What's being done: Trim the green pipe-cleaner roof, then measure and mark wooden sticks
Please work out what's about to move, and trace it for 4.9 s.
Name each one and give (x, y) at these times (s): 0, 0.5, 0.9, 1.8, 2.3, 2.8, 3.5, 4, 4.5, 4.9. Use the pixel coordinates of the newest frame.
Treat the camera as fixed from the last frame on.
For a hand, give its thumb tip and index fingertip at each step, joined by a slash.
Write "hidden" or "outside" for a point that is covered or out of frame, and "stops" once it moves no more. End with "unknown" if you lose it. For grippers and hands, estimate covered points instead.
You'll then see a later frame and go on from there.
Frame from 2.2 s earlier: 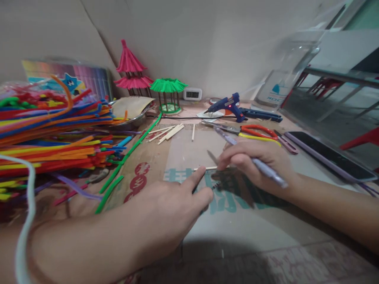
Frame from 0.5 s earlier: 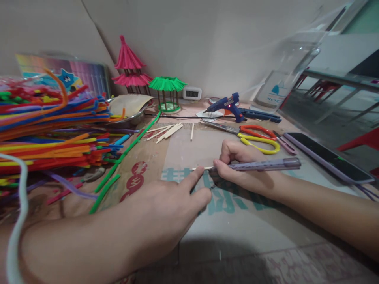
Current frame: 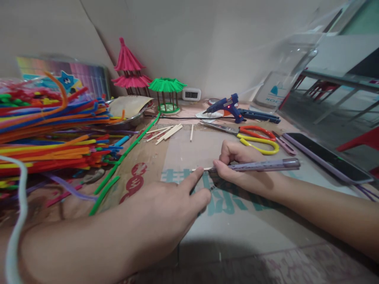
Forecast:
purple pen: (256, 166) (256, 166) (256, 165) (255, 165) (255, 164) (240, 170) (242, 141) (245, 148) (230, 173) (233, 175)
thin wooden stick: (206, 169) (206, 169) (206, 168) (206, 169) (206, 168) (206, 166) (218, 126) (222, 130) (226, 133) (226, 133)
thin wooden stick: (192, 133) (192, 133) (192, 133) (192, 133) (192, 133) (192, 133) (193, 126) (201, 150) (198, 163) (201, 165)
left hand: (182, 207)/(196, 203) (179, 204)/(194, 204) (177, 205)/(194, 205) (178, 204)/(195, 205) (178, 204)/(194, 204) (193, 203)/(195, 200) (195, 130)/(182, 130) (192, 149)/(187, 152) (186, 204)/(197, 196) (183, 200)/(206, 186)
right hand: (213, 164)/(226, 168) (214, 163)/(227, 167) (213, 162)/(227, 167) (214, 161)/(227, 165) (212, 162)/(226, 166) (214, 163)/(214, 164) (233, 132)/(229, 133) (226, 137)/(222, 139) (210, 164)/(201, 165) (213, 163)/(204, 167)

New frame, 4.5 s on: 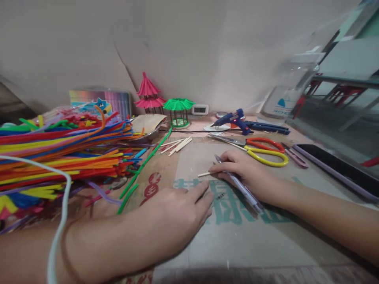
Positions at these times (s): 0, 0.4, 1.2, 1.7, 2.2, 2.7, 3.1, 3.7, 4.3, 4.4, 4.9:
purple pen: (238, 184) (242, 186) (243, 188) (244, 188) (244, 188) (244, 188) (244, 188) (244, 187) (261, 174) (259, 174) (257, 179)
left hand: (197, 212)/(207, 205) (194, 208)/(216, 196) (195, 209)/(213, 193) (195, 208)/(211, 193) (195, 208)/(212, 193) (192, 208)/(207, 199) (194, 206)/(209, 198) (198, 201)/(213, 192) (202, 202)/(215, 189) (197, 199)/(215, 188) (192, 199)/(217, 189)
right hand: (219, 175)/(211, 175) (222, 174)/(213, 177) (219, 177)/(208, 179) (220, 177)/(208, 179) (220, 179)/(208, 180) (220, 178)/(208, 180) (219, 178)/(209, 182) (221, 176)/(214, 177) (220, 173)/(230, 175) (220, 174)/(230, 176) (219, 176)/(230, 179)

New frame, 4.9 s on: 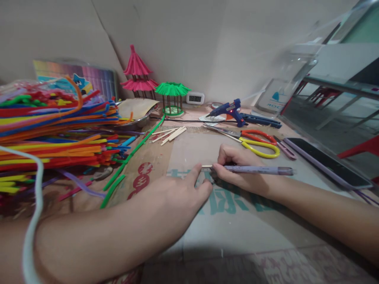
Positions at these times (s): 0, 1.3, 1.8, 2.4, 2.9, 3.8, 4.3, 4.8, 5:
purple pen: (252, 170) (253, 171) (254, 170) (252, 169) (252, 170) (251, 169) (241, 173) (244, 151) (243, 155)
thin wooden stick: (208, 166) (208, 166) (208, 166) (207, 166) (208, 166) (207, 166) (210, 164) (223, 133) hidden
left hand: (185, 191)/(210, 180) (187, 189)/(209, 174) (187, 188)/(211, 173) (185, 188)/(209, 172) (183, 190)/(211, 176) (181, 192)/(209, 182) (178, 194)/(198, 187) (173, 143)/(169, 143) (171, 141)/(167, 138)
right hand: (214, 167)/(225, 170) (213, 167)/(223, 170) (213, 166)/(224, 169) (213, 165)/(223, 168) (213, 167)/(224, 170) (213, 164)/(223, 167) (216, 163)/(215, 164) (233, 140)/(229, 140) (230, 142)/(227, 143)

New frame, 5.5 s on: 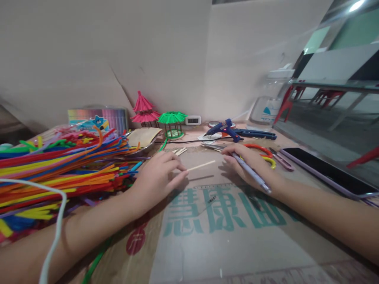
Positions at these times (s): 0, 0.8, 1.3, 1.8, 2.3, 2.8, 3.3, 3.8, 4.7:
purple pen: (249, 170) (242, 187) (239, 185) (239, 183) (251, 161) (248, 170) (231, 181) (229, 182) (246, 186)
thin wooden stick: (200, 166) (209, 181) (209, 178) (210, 177) (212, 175) (212, 175) (211, 177) (206, 177) (209, 178)
left hand: (186, 172)/(182, 174) (195, 215)/(204, 211) (192, 215)/(203, 210) (195, 213)/(203, 212) (191, 214)/(203, 212) (190, 213)/(204, 209) (198, 206)/(206, 200) (199, 185)/(200, 179) (192, 186)/(191, 188)
right hand: (226, 157)/(222, 156) (215, 176)/(214, 174) (215, 176)/(215, 179) (215, 174)/(215, 178) (226, 153)/(224, 156) (220, 158)/(222, 162) (221, 175)/(222, 173) (219, 176)/(219, 175) (230, 172)/(229, 172)

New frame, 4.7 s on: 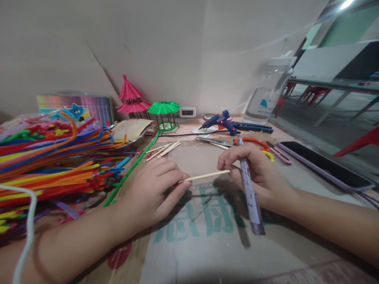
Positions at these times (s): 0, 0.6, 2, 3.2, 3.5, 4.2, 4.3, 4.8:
purple pen: (248, 184) (227, 185) (229, 192) stops
thin wooden stick: (207, 175) (201, 180) (200, 184) stops
left hand: (187, 184)/(186, 187) (192, 197)/(195, 189) (184, 222)/(206, 203) (180, 222)/(210, 201) (177, 222)/(206, 202) (183, 221)/(207, 201) (179, 222)/(207, 202) (176, 213)/(207, 198)
right hand: (230, 169)/(229, 169) (212, 177)/(214, 179) (210, 181)/(209, 186) (210, 180)/(210, 186) (211, 180)/(210, 186) (210, 181)/(209, 186) (209, 180)/(209, 187) (208, 181)/(207, 183)

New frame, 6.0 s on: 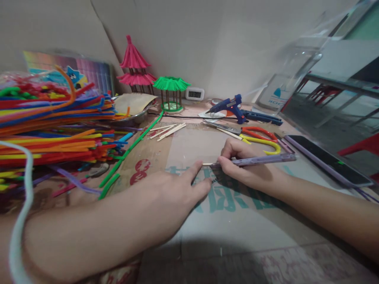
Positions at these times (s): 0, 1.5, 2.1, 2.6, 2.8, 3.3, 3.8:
purple pen: (256, 160) (257, 162) (256, 161) (256, 161) (256, 161) (239, 168) (243, 145)
thin wooden stick: (210, 164) (210, 164) (210, 163) (209, 163) (210, 163) (209, 163) (223, 131)
left hand: (178, 190)/(213, 179) (182, 190)/(214, 178) (181, 188)/(218, 177) (180, 188)/(217, 176) (178, 191)/(216, 178) (176, 189)/(211, 179) (191, 176)/(195, 173)
right hand: (218, 160)/(228, 165) (218, 160)/(229, 166) (219, 157)/(230, 165) (219, 159)/(229, 165) (218, 157)/(228, 164) (212, 164)/(212, 165) (230, 136)/(229, 140)

